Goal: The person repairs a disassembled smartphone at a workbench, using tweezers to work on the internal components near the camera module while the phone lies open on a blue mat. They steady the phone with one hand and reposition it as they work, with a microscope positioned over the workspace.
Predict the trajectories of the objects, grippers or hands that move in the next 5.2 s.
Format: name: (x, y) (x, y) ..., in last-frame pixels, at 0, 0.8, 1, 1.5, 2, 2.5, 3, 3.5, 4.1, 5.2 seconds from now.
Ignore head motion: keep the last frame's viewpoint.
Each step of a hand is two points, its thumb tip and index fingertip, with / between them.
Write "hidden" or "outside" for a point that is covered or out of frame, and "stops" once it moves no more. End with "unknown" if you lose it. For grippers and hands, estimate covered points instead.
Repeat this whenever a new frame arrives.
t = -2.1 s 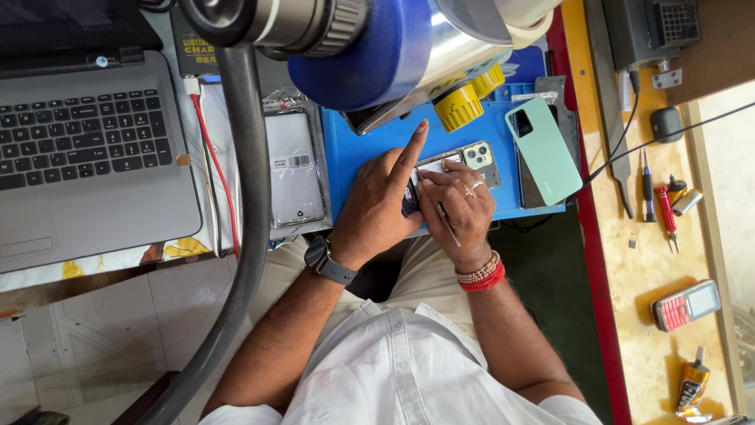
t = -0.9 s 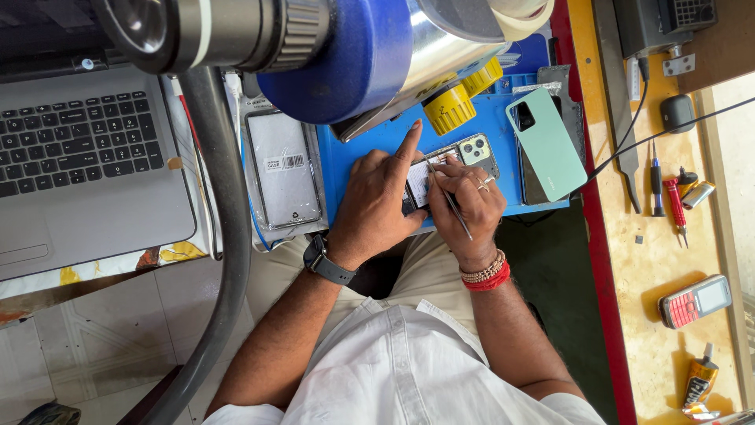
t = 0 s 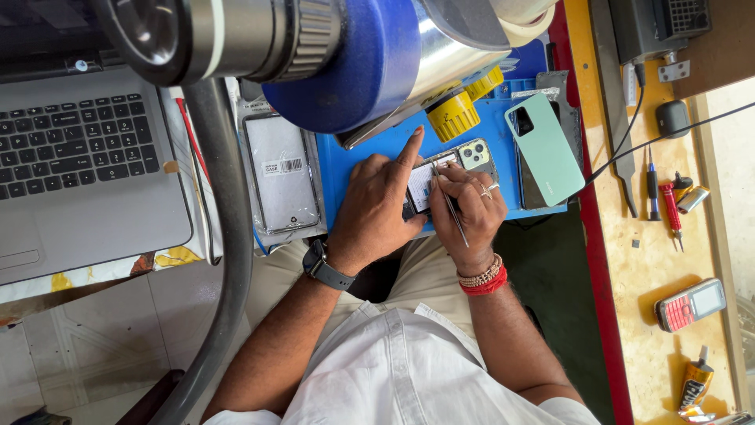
opened smartphone without back cover: (448, 178) (448, 178) (447, 177) (446, 178) (443, 179) (443, 174) (438, 177) (431, 178) stops
metal tweezers: (452, 209) (448, 213) (454, 218) (450, 218) (447, 211) (425, 215) (459, 218) (472, 193) (463, 199) (461, 198)
left hand: (421, 217)/(417, 127) (419, 214)/(415, 127) (421, 217)/(413, 123) (422, 212)/(413, 122) (420, 230)/(404, 125) (404, 212)/(382, 132) (407, 221)/(384, 133) (430, 211)/(422, 136) (426, 216)/(397, 132) (426, 214)/(413, 137)
right hand: (434, 181)/(442, 185) (433, 179)/(440, 184) (433, 178)/(439, 191) (428, 181)/(436, 192) (424, 183)/(432, 190) (402, 193)/(411, 198) (430, 187)/(438, 188) (443, 172)/(453, 169) (431, 178)/(441, 173) (434, 176)/(446, 178)

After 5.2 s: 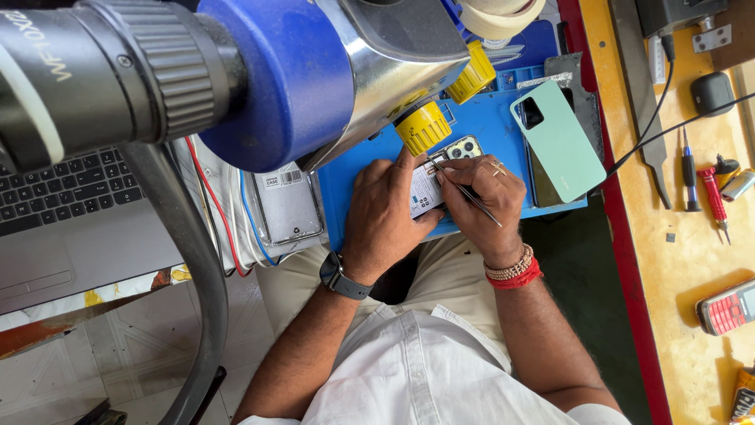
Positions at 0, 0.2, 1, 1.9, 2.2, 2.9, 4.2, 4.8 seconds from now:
metal tweezers: (471, 197) (470, 199) (466, 208) (465, 208) (468, 207) (467, 207) (461, 213) (466, 209)
left hand: (436, 215)/(415, 138) (436, 213)/(425, 153) (436, 211)/(419, 164) (437, 212)/(417, 169) (438, 214)/(418, 156) (436, 215)/(415, 162) stops

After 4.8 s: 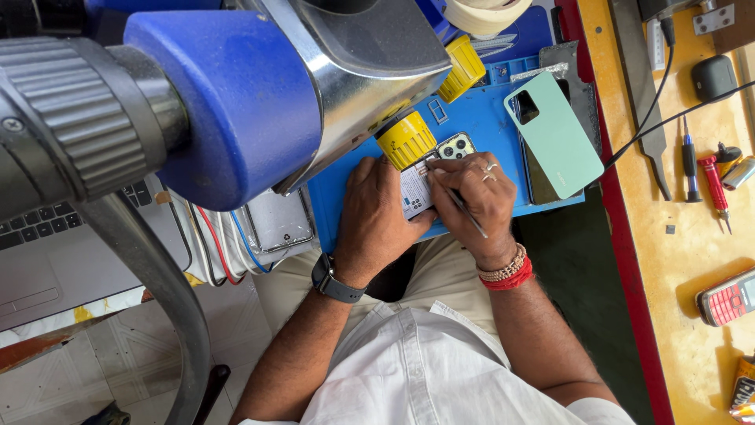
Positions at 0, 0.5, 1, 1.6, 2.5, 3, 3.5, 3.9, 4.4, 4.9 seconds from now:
opened smartphone without back cover: (427, 181) (427, 180) (427, 180) (427, 178) (429, 177) (428, 176) (426, 175) (429, 175) (431, 170) (426, 158)
metal tweezers: (461, 207) (463, 205) (467, 202) (464, 195) (480, 180) (482, 180) (479, 185) (487, 177) (490, 166) (493, 138)
left hand: (431, 209)/(408, 164) (431, 208)/(407, 164) (432, 211)/(407, 164) (431, 206)/(426, 143) (427, 199)/(431, 125) (451, 193)/(424, 104) (447, 191)/(415, 102) (454, 192)/(424, 95) (448, 190)/(430, 99) (447, 168)/(435, 78)
right hand: (432, 176)/(442, 180) (431, 177)/(440, 180) (436, 172)/(447, 179) (437, 171)/(447, 175) (454, 159)/(461, 155) (449, 161)/(456, 156) (448, 159)/(455, 159) (457, 151)/(466, 150) (460, 144)/(468, 141) (463, 117)/(471, 110)

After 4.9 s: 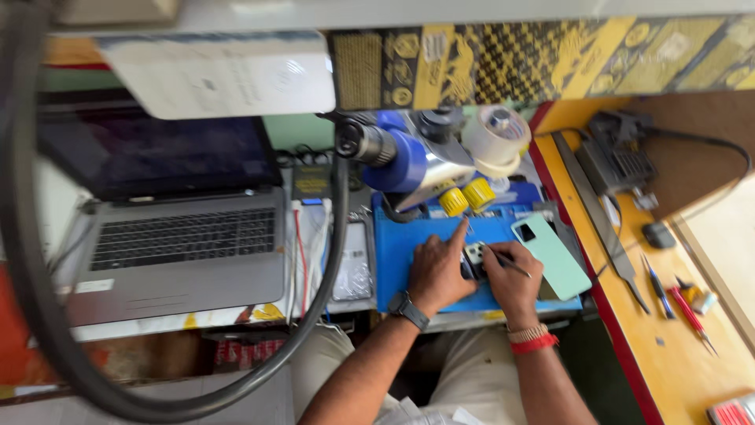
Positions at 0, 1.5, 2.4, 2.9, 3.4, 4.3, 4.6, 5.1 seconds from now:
metal tweezers: (508, 263) hidden hidden hidden hidden (735, 381) (552, 293) (502, 281)
left hand: (473, 282)/(466, 215) (368, 357)/(358, 352) (380, 363)/(365, 367) unknown
right hand: (485, 245)/(491, 242) (431, 348)/(436, 346) (406, 364)/(410, 361) unknown

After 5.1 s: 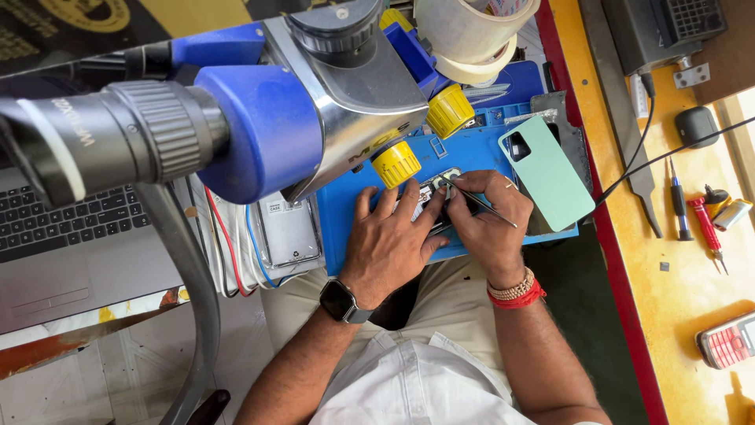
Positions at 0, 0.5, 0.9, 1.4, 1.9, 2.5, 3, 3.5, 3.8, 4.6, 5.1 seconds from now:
metal tweezers: (484, 205) (477, 211) (478, 208) (498, 195) (495, 191) (492, 195) (492, 194) (508, 183) (489, 197) (515, 198) (495, 241)
left hand: (445, 241)/(443, 191) (442, 237)/(438, 198) (441, 235)/(436, 198) (443, 232)/(442, 189) (443, 229)/(440, 181) (446, 228)/(443, 182) (446, 225)/(443, 179) (446, 225)/(442, 182) (446, 225)/(442, 182) (449, 222)/(444, 179) (437, 225)/(442, 183)
right hand: (458, 189)/(463, 181) (450, 195)/(452, 191) (449, 195)/(452, 190) (467, 182)/(470, 174) (461, 181)/(466, 176) (463, 180)/(467, 174) (461, 180)/(468, 176) (476, 170)/(478, 165) (456, 180)/(462, 177) (485, 180)/(488, 176) (474, 215)/(480, 219)

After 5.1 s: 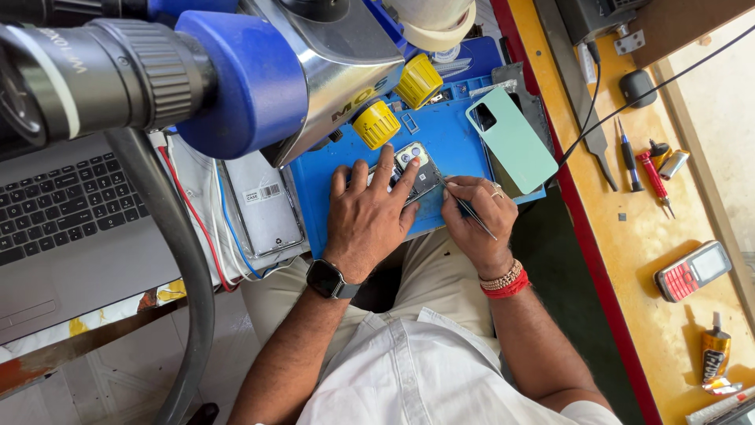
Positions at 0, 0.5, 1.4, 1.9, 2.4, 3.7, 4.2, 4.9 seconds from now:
metal tweezers: (471, 211) (466, 210) (455, 187) (465, 182) (447, 178) (460, 166) (461, 168) (446, 176)
left hand: (414, 203)/(416, 161) (415, 204)/(416, 166) (417, 203)/(417, 163) (414, 201)/(412, 161) (417, 207)/(412, 171) (418, 204)/(411, 170) (416, 204)/(408, 174) (417, 207)/(406, 183)
right hand: (448, 190)/(455, 192) (446, 184)/(451, 186) (437, 172)/(441, 167) (439, 163)/(445, 161) (427, 164)/(432, 162) (421, 163)/(426, 158) (424, 162)/(426, 156) (414, 172)/(415, 166)

